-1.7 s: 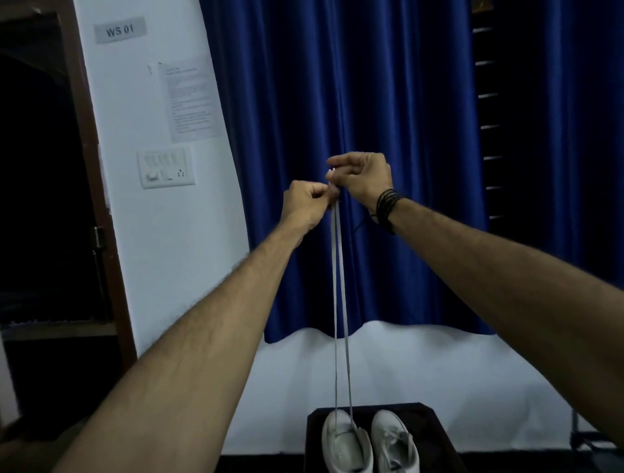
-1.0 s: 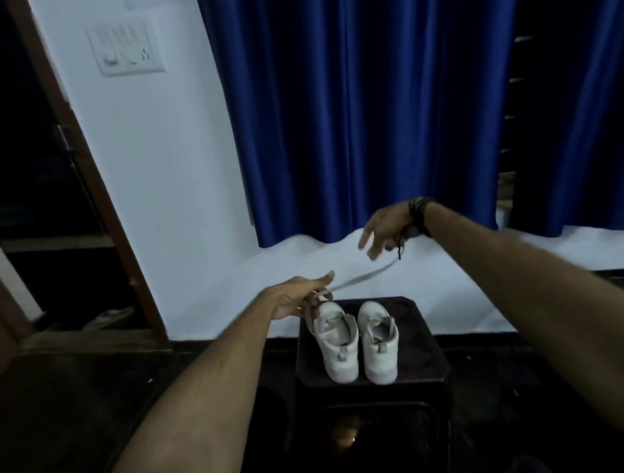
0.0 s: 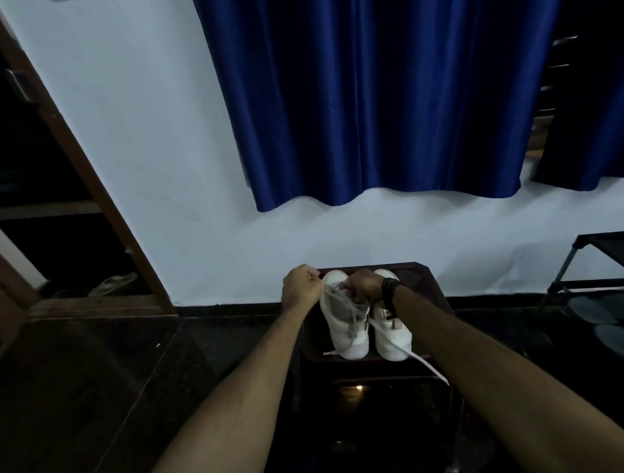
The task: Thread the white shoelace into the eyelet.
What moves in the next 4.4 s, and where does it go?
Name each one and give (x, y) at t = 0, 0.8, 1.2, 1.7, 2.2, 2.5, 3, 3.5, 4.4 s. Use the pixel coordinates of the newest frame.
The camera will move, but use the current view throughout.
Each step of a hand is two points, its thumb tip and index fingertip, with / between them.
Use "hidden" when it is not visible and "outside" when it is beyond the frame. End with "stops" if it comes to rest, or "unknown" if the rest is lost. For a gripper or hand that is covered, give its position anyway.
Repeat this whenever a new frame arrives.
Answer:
white shoelace: (351, 314) (350, 320) (352, 332) (355, 325) (358, 344) (367, 357) (345, 293) (342, 311) (340, 322)
left hand: (312, 281)/(319, 276) (340, 286)/(338, 299) (350, 283)/(349, 304) (349, 287)/(338, 288) (329, 261)/(326, 274) (341, 248)/(348, 253) (352, 249)/(360, 262) (314, 248)/(322, 261) (342, 269)/(338, 275)
right hand: (343, 286)/(342, 294) (348, 282)/(343, 290) (346, 282)/(342, 288) (355, 288)/(351, 299) (360, 261)/(354, 276) (346, 247)/(342, 269) (372, 206)/(362, 211) (398, 293)/(409, 294) (351, 275)/(342, 276)

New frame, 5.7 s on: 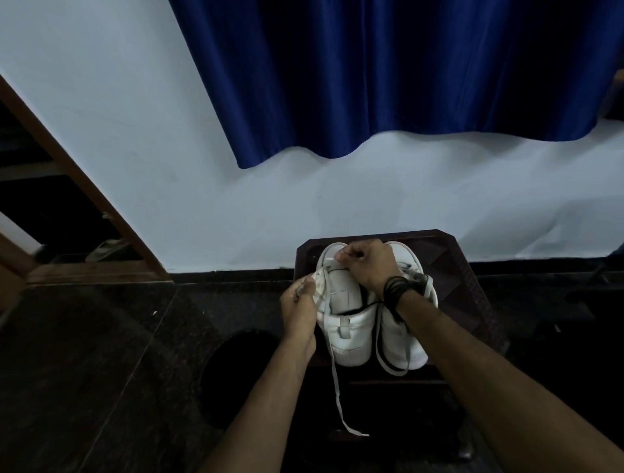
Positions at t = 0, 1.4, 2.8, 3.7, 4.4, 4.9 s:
white shoelace: (327, 327) (328, 312) (329, 309) (329, 310) (325, 300) (328, 318)
left hand: (311, 282)/(318, 277) (316, 277)/(322, 279) (313, 290)/(320, 285) (315, 286)/(321, 279) (270, 295)/(270, 291) (320, 277)/(329, 289)
right hand: (337, 255)/(340, 261) (334, 262)/(334, 262) (347, 290)/(334, 263) (340, 300)/(339, 261) (341, 301)/(335, 258) (337, 290)/(341, 285)

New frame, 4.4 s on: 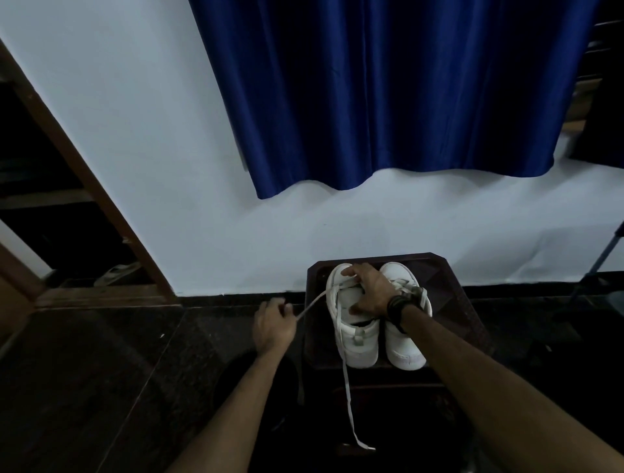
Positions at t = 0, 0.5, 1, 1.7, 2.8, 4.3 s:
white shoelace: (335, 312) (339, 327) (339, 320) (354, 224) (330, 298) (307, 315)
left hand: (287, 307)/(287, 304) (332, 290)/(339, 301) (329, 284)/(339, 304) (342, 223)/(353, 244) (344, 250)/(357, 262) (352, 279)/(348, 280)
right hand: (350, 312)/(343, 275) (346, 302)/(349, 298) (340, 284)/(343, 293) (388, 197)/(391, 218) (352, 263)/(356, 271) (368, 281)/(373, 283)

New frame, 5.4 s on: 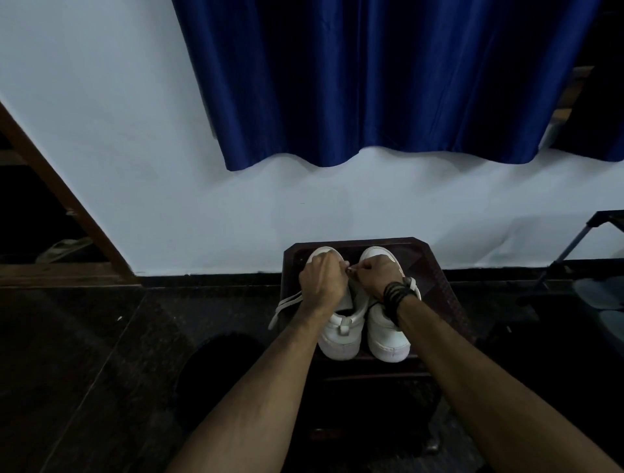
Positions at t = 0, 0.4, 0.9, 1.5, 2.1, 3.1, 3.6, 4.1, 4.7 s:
white shoelace: (290, 301) (292, 300) (290, 302) (289, 300) (381, 255) (367, 233) (361, 272) (353, 262) (359, 267)
left hand: (345, 259)/(337, 264) (344, 261)/(337, 263) (341, 262)/(336, 267) (341, 289)/(344, 288) (343, 277)/(333, 280) (304, 276)/(311, 276) (324, 277)/(309, 269) (315, 288)/(314, 271) (316, 291)/(315, 273)
right hand: (349, 268)/(351, 273) (346, 268)/(347, 271) (348, 265)/(354, 274) (371, 256)/(373, 257) (413, 218)/(403, 212) (419, 212)/(409, 209) (394, 268)/(405, 263) (371, 257)/(368, 258) (376, 242)/(372, 251)

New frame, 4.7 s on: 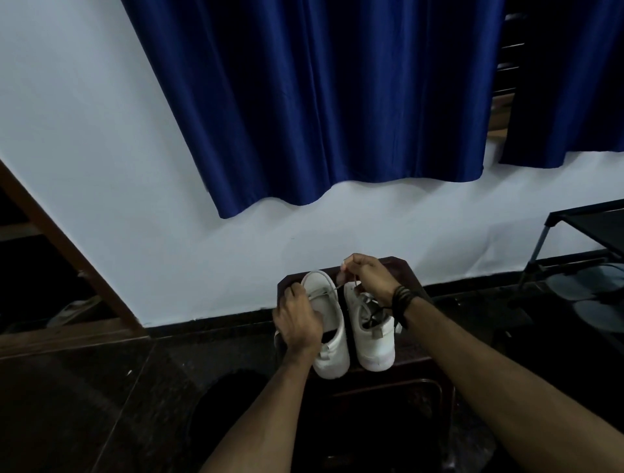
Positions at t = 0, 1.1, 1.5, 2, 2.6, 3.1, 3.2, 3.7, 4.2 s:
white shoelace: (336, 288) (342, 296) (348, 282) (322, 278) (342, 271) (325, 286) (334, 302) (337, 297) (343, 291)
left hand: (306, 315)/(303, 299) (309, 304)/(295, 307) (338, 254)/(367, 274) (277, 265)/(278, 279) (342, 273)/(351, 286) (298, 273)/(297, 293) (310, 273)/(310, 292) (313, 270)/(307, 293) (326, 258)/(329, 284)
right hand: (349, 264)/(345, 272) (340, 297)/(350, 304) (335, 240)/(323, 249) (383, 242)/(374, 249) (349, 242)/(336, 245) (381, 274)/(388, 262) (355, 276)/(352, 265) (351, 255)/(351, 266) (355, 270)/(340, 277)

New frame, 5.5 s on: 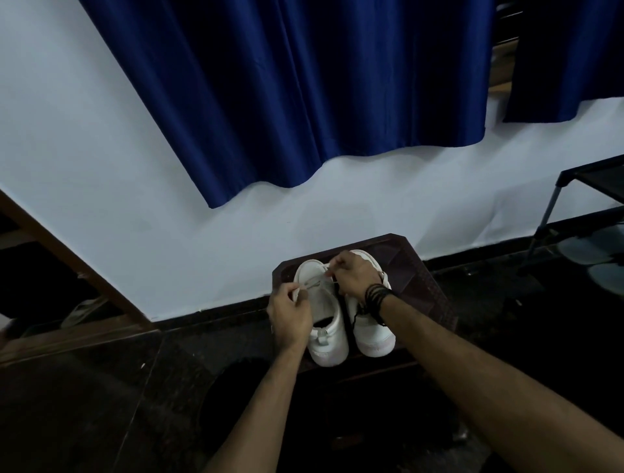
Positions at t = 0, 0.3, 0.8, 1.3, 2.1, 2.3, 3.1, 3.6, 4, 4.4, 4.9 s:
white shoelace: (320, 281) (305, 280) (303, 287) (302, 289) (308, 287) (310, 287) (281, 313) (303, 289) (278, 321) (309, 287) (278, 314)
left hand: (301, 291)/(301, 289) (297, 290)/(299, 292) (284, 290)/(295, 302) (285, 289)/(294, 303) (273, 282)/(298, 295) (298, 293)/(301, 291) (241, 320)/(242, 313) (278, 300)/(286, 303) (225, 347)/(220, 338) (291, 304)/(298, 308) (233, 353)/(231, 352)
right hand: (332, 265)/(330, 271) (312, 272)/(309, 276) (314, 280)/(313, 289) (307, 284)/(308, 283) (305, 283)/(308, 283) (307, 284)/(310, 283) (321, 278)/(322, 280) (318, 279)/(321, 277) (328, 283)/(325, 277) (319, 282)/(324, 277) (329, 282)/(326, 277)

